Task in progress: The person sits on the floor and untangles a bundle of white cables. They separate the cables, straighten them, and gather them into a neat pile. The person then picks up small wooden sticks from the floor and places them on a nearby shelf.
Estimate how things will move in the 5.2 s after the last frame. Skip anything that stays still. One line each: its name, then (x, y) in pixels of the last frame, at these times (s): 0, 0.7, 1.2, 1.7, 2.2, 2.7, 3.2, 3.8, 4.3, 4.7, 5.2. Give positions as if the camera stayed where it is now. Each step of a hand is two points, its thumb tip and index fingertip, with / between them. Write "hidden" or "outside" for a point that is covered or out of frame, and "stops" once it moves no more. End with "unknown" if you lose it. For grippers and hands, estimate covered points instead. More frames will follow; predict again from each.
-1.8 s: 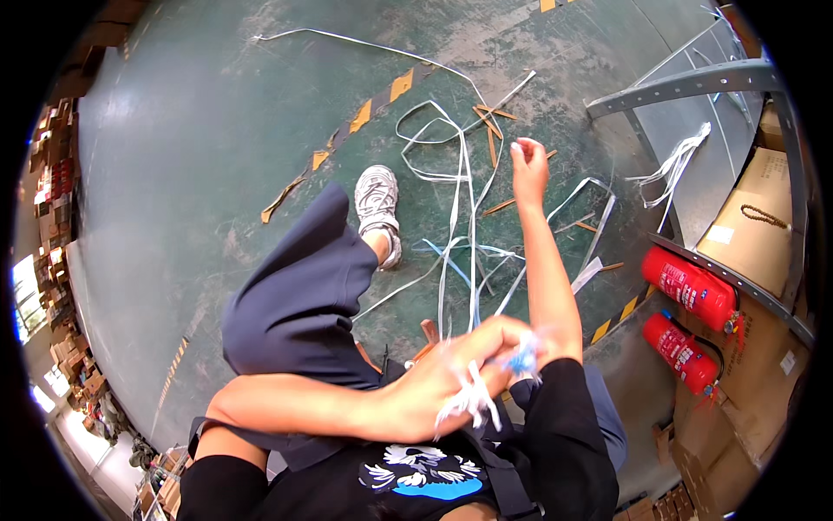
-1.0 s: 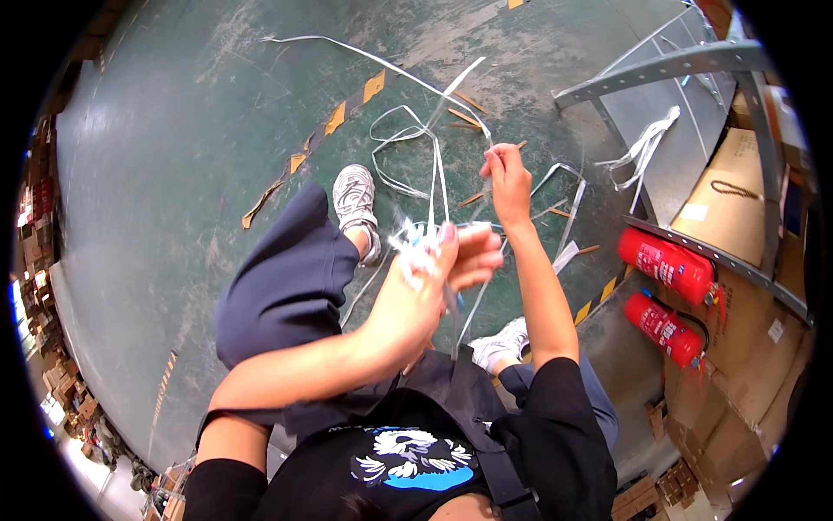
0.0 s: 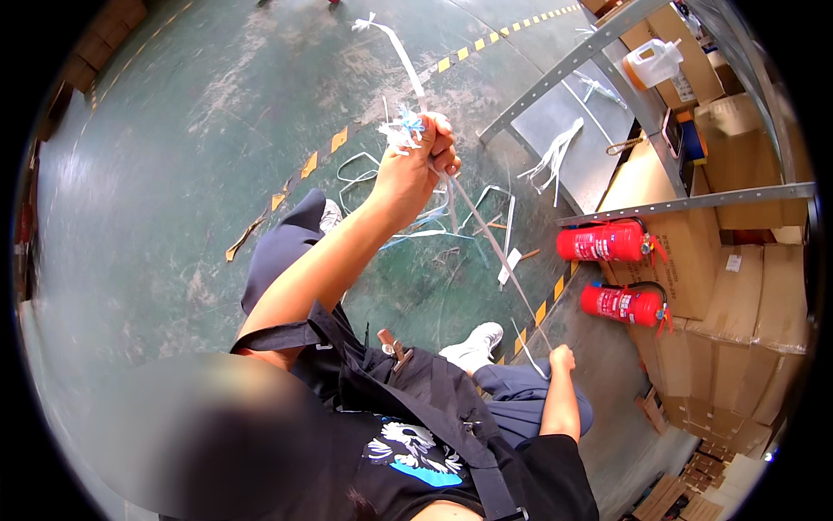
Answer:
long bundle of white and blue plastic straps: (436, 215) (430, 201) (565, 274) (700, 308) (715, 298) (671, 273) (674, 210) (648, 188) (646, 214) (612, 247) (603, 200)
single white plastic strap: (492, 247) (518, 274) hidden hidden hidden hidden hidden hidden hidden hidden hidden
left hand: (427, 115)/(448, 134) (379, 74)/(404, 91) unknown
right hand: (559, 350)/(559, 351) (598, 378)/(601, 377) (626, 222)/(578, 166) (739, 254)/(716, 261) (730, 274)/(704, 276) (682, 277)/(653, 278) (666, 302)/(657, 258) (642, 267)/(635, 240) (706, 333)/(694, 330) (718, 374)/(721, 315) (709, 392)/(720, 352)

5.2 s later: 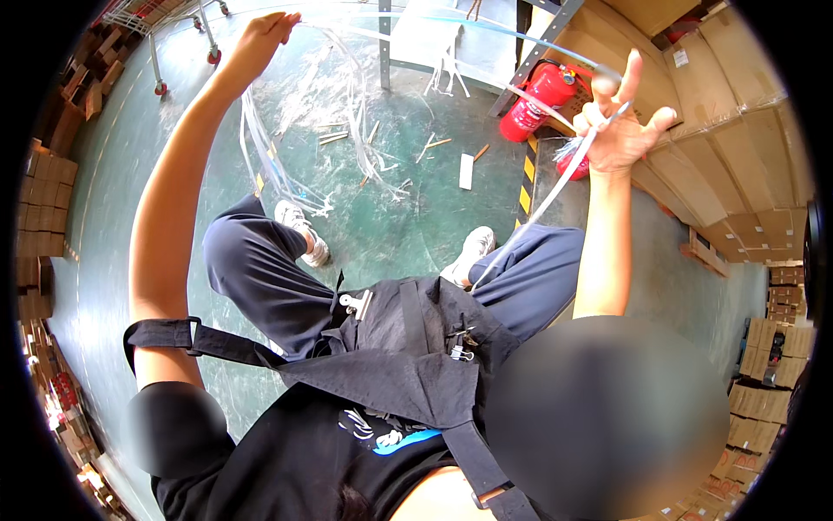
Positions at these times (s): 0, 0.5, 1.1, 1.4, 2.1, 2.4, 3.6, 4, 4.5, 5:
long bundle of white and blue plastic straps: (332, 31) (301, 42) (441, 119) (387, 63) (359, 120) (371, 136) (388, 129) (403, 123) (373, 120) (399, 119)
left hand: (298, 14)/(278, 40) (283, 24)/(289, 27) (382, 8)/(371, 47) (399, 68)/(388, 73) (367, 84)/(372, 88) (370, 102)/(375, 111) (380, 132)/(393, 139) (384, 113)/(414, 128) (339, 96)/(367, 111) (384, 147)/(407, 141)
right hand: (679, 122)/(630, 59) (644, 92)/(634, 70) (416, 20)/(406, 47) (427, 31)/(422, 48) (343, 131)/(361, 99) (355, 136)/(366, 122) (410, 132)/(413, 129) (444, 124)/(446, 125) (415, 145)/(406, 158) (415, 105)/(406, 116)

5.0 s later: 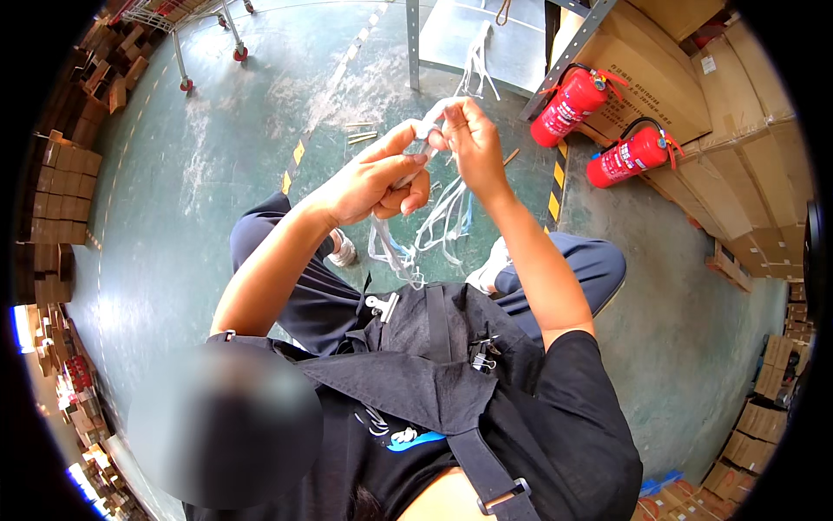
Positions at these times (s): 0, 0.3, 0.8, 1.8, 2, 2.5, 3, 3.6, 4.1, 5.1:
long bundle of white and blue plastic straps: (432, 124) (412, 135) (426, 132) (450, 123) (450, 141) (437, 107) (426, 85) (409, 88) (402, 123) (416, 135)
knotted bundle of white straps: (476, 59) (476, 59) (476, 59) (476, 59) (476, 59) (476, 59) (476, 47) (421, 64) (432, 81) (381, 74)
left hand: (417, 153)/(441, 147) (410, 143)/(434, 112) (435, 140)/(440, 130) (289, 83)/(331, 71) (316, 65)/(324, 76) (343, 65)/(353, 77) (369, 80)/(379, 82) (440, 79)/(451, 93) (464, 110)/(459, 140) (361, 63)/(357, 74)
right hand: (448, 110)/(439, 121) (427, 136)/(437, 109) (449, 120)/(431, 133) (529, 139)/(522, 149) (508, 162)/(503, 167) (492, 91)/(497, 95) (476, 66)/(483, 67) (462, 168)/(464, 146) (468, 105)/(459, 115) (455, 134)/(453, 139)

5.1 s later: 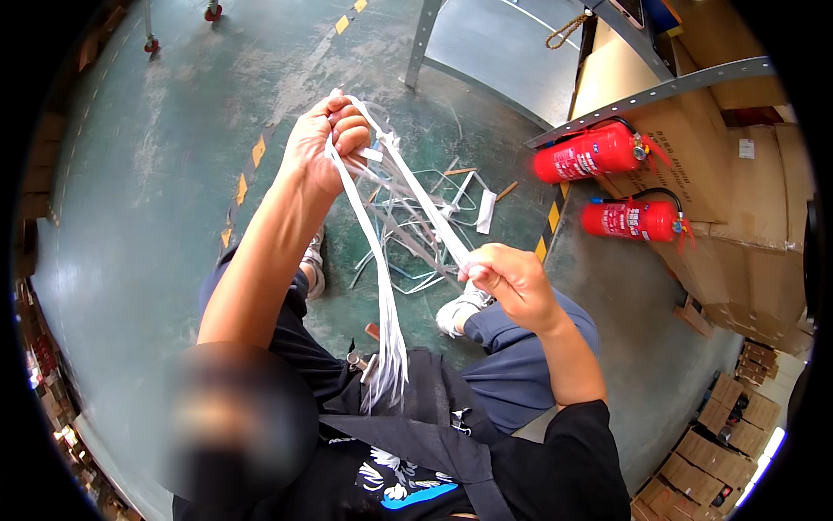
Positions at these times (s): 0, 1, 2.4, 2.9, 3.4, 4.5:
long bundle of white and blue plastic straps: (410, 228) (405, 244) (440, 249) (443, 236) (454, 265) (433, 232)
knotted bundle of white straps: (371, 150) (378, 101) (548, 172) (551, 235) (553, 238) (463, 100)
left hand: (342, 88)/(332, 110) (352, 76)/(359, 112) (461, 175)/(460, 177) (488, 293)/(484, 279) (504, 253)/(499, 274) (267, 61)/(267, 78)
right hand: (471, 273)/(464, 271) (524, 181)/(509, 161) (542, 162)/(524, 154) (570, 158)/(566, 154) (554, 155)/(548, 150) (537, 186)/(509, 184)

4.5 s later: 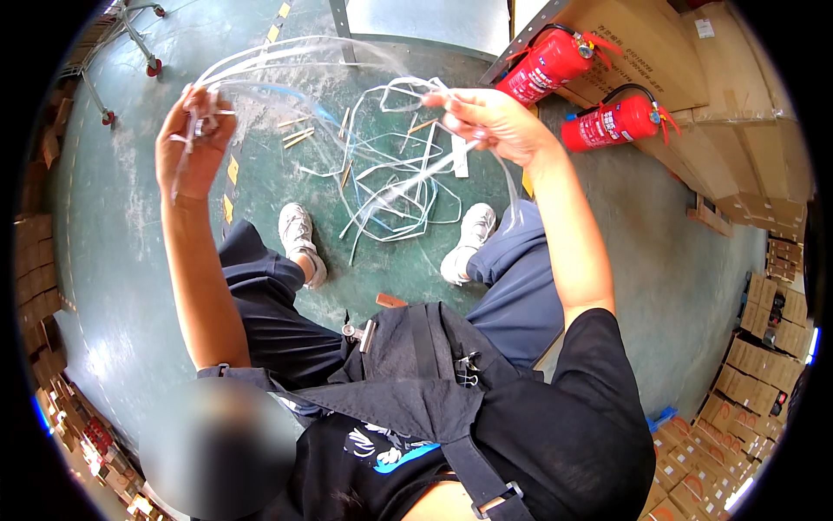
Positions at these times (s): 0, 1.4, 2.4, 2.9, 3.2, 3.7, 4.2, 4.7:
long bundle of white and blue plastic straps: (377, 176) (327, 199) (331, 198) (328, 216) (342, 223) (348, 221) (426, 124) outside
knotted bundle of white straps: (332, 49) (338, 124) hidden hidden hidden hidden hidden hidden
left hand: (190, 89)/(193, 102) (84, 207)/(88, 214) (156, 129)/(171, 116) (289, 154)/(295, 168) (279, 159)/(294, 175) (266, 151)/(282, 172) (228, 161)/(241, 148) (104, 207)/(108, 194)
right hand: (452, 98)/(433, 108) (633, 165)/(629, 158) (567, 143)/(574, 131) (321, 176)/(320, 173) (341, 155)/(346, 169) (357, 159)/(373, 163) (431, 26)/(439, 21) unknown

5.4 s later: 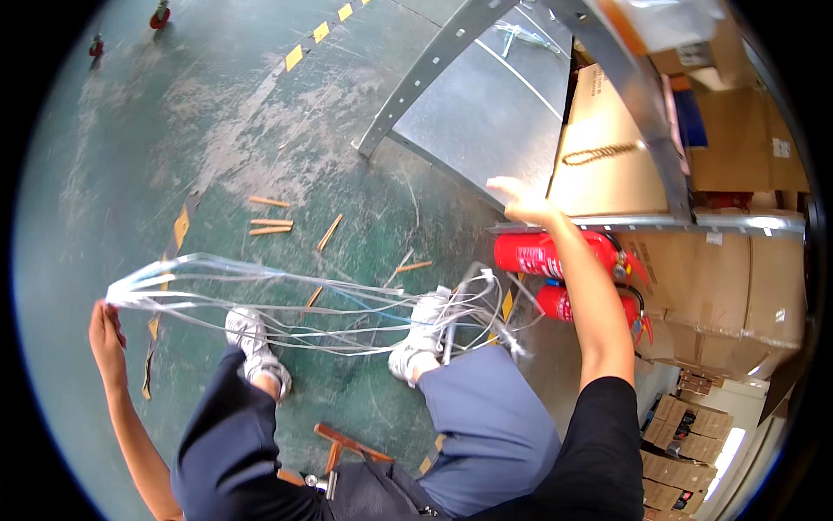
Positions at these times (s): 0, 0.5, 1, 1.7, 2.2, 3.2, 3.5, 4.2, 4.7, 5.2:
long bundle of white and blue plastic straps: (319, 300) (314, 287) (316, 287) (318, 276) (309, 261) (315, 412) outside outside outside outside
knotted bundle of white and blue straps: (521, 34) (521, 34) (521, 34) (455, 41) (356, 185) (399, 295) (460, 458) (517, 407) (599, 469) (598, 432)
left hand: (103, 306)/(115, 316) (140, 361)/(151, 369) (156, 358)/(164, 367) (161, 333)/(169, 343) (169, 317)/(179, 328) (217, 419)/(230, 392) outside/(431, 495) outside outside outside/(412, 511)
right hand: (511, 211)/(489, 184) (512, 68)/(522, 68) (507, 50)/(516, 57) (456, 212)/(447, 212) (409, 186)/(410, 176) (382, 361)/(410, 326) (430, 518)/(483, 511) (585, 291)/(603, 285) (647, 398)/(658, 391) (666, 449)/(668, 443)

